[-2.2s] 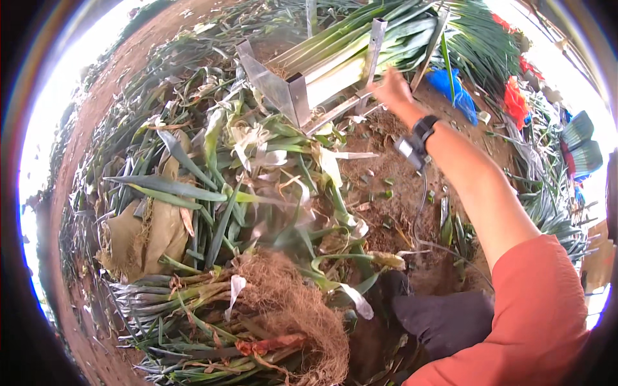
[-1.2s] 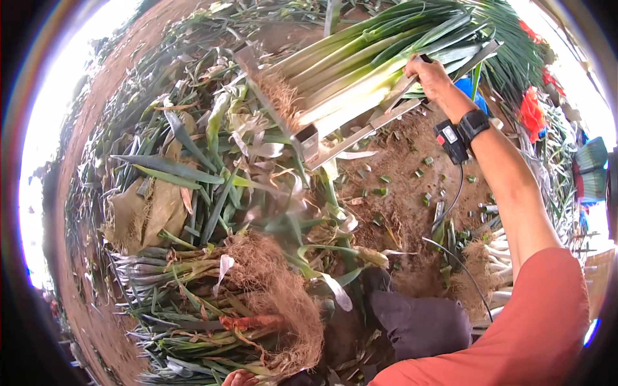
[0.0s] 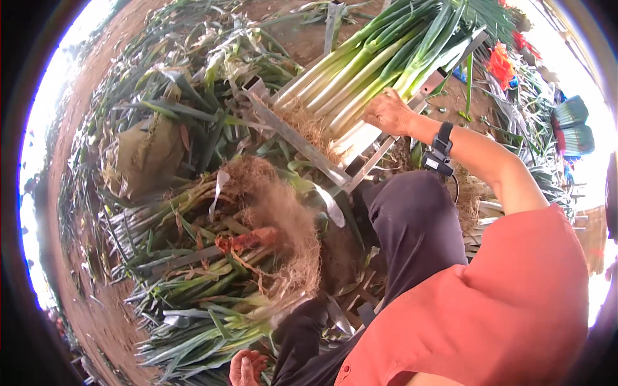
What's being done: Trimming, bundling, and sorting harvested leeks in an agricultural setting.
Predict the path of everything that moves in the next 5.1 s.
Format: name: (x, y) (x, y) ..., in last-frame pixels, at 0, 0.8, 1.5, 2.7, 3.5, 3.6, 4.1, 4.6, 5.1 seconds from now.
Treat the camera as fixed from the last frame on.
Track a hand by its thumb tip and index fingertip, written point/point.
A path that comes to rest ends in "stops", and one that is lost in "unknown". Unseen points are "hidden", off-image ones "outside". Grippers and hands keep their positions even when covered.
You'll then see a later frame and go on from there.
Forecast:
metal rack holding trimmed leeks: (357, 96) (368, 79) stops
slender leek: hidden outside (229, 338) outside outside outside outside (191, 347) hidden
left hand: (245, 360)/(247, 351) outside outside outside outside outside outside (204, 362)/(214, 359) (221, 324)/(232, 312)
right hand: (363, 118)/(363, 117) (184, 227)/(192, 207) (275, 308)/(270, 305) outside outside/(263, 378) outside (290, 384)/(277, 357) outside unknown

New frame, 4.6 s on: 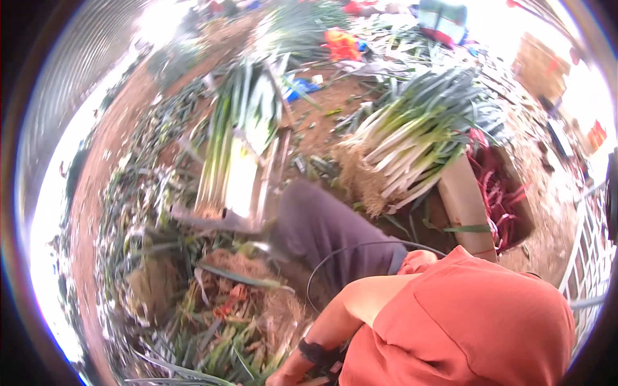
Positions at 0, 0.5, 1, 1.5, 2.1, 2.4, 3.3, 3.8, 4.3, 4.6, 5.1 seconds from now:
left hand: outside (217, 350)/(224, 342) (224, 340)/(230, 334) outside/(212, 385) outside outside outside outside outside outside outside
right hand: outside (453, 27)/(433, 23) (318, 137)/(315, 143) (250, 299)/(256, 300) (298, 335)/(292, 330) (284, 349)/(277, 345) outside outside (255, 316)/(252, 310) outside outside

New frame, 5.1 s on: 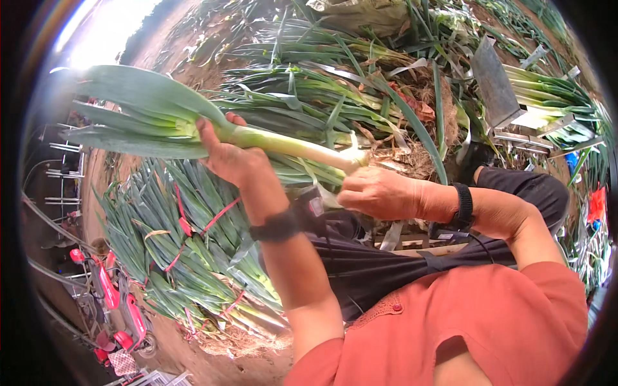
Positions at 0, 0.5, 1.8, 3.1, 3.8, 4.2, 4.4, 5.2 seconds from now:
thick leek with broad leaves: (237, 137) (225, 155) (228, 178) (239, 159) (250, 157) (241, 155) (242, 155) (281, 153)
left hand: (199, 121)/(196, 124) (147, 159)/(153, 152) (157, 175)/(173, 145) (150, 168)/(175, 144) (154, 162)/(173, 150) (163, 150)/(175, 144) (163, 152)/(176, 144) (199, 152)/(200, 146)
right hand: (355, 207)/(352, 202) (426, 146)/(428, 135) (342, 144)/(327, 145) (369, 157)/(365, 153) (400, 163)/(395, 141) (374, 176)/(378, 161) (373, 177)/(378, 168) (426, 185)/(431, 168)

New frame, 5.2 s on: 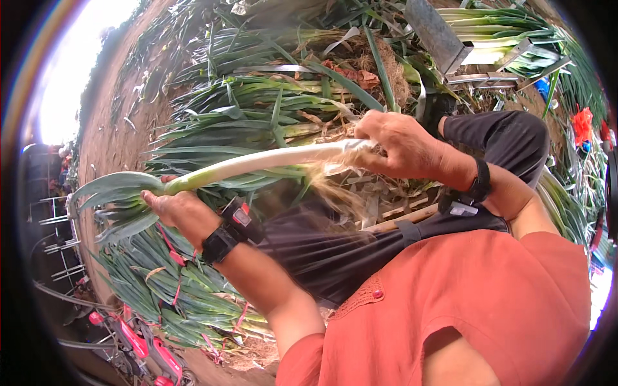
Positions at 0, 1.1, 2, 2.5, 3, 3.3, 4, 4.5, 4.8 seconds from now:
thick leek with broad leaves: (217, 172) (238, 176) (238, 169) (246, 168) (228, 178) (364, 57) (587, 138) hidden hidden
left hand: (155, 193)/(156, 187) (166, 181)/(173, 171) (170, 180)/(178, 168) (168, 168)/(178, 158) (158, 167)/(147, 161) (194, 93)/(215, 78) (203, 108)/(215, 96) (154, 146)/(170, 129) (153, 163)/(169, 148)
right hand: (358, 160)/(364, 139) (442, 160)/(457, 168) (404, 195)/(425, 201) (323, 159)/(317, 174) (362, 158)/(357, 150) (373, 115)/(364, 100) (570, 118)/(566, 127) (376, 79)/(375, 82) (327, 143)/(326, 138)

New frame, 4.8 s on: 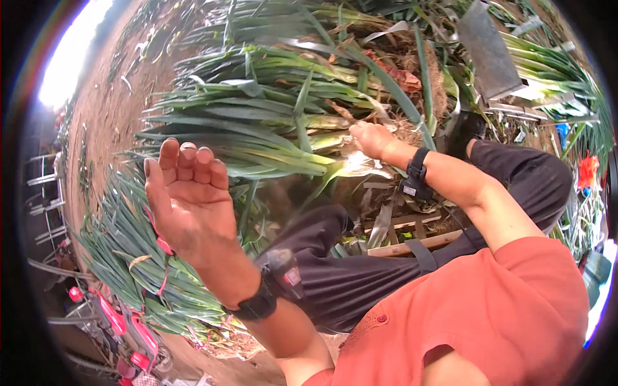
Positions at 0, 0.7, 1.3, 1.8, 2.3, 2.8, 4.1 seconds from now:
long thin leek: (285, 145) (276, 139) (244, 139) (279, 142) (234, 155) (246, 120) (198, 168)
left hand: (146, 162)/(171, 140) (183, 169)/(192, 155) (211, 104)/(252, 86) (232, 91)/(295, 72) (168, 116)/(188, 108) (244, 90)/(237, 87) (123, 162)/(140, 168)
right hand: (355, 143)/(355, 137) (341, 149)/(333, 143) (312, 155)/(295, 132) (294, 149)/(273, 145) (441, 114)/(446, 113) (310, 141)/(301, 119) (430, 152)/(433, 146)

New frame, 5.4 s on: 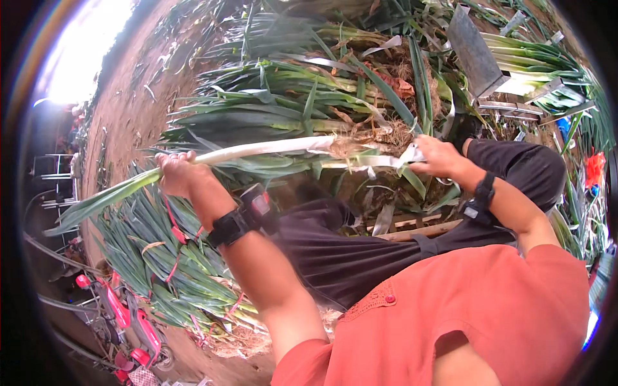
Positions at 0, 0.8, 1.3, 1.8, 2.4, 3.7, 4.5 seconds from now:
long thin leek: (208, 159) (239, 121) (570, 121) (580, 229) hidden hidden hidden
leek with pale gray-green leaves: hidden hidden hidden hidden (304, 127) (330, 104) (331, 109)
left hand: (160, 154)/(169, 159) (223, 90)/(226, 99) (311, 93)/(309, 88) (285, 93)/(287, 94) (229, 105)/(235, 98) (316, 113)/(321, 111) (333, 109)/(340, 115)
right hand: (412, 166)/(417, 146) (352, 146)/(351, 140) (559, 121)/(547, 108) (576, 168)/(571, 172) (374, 132)/(375, 127) (425, 176)/(423, 177) (415, 178)/(412, 157)

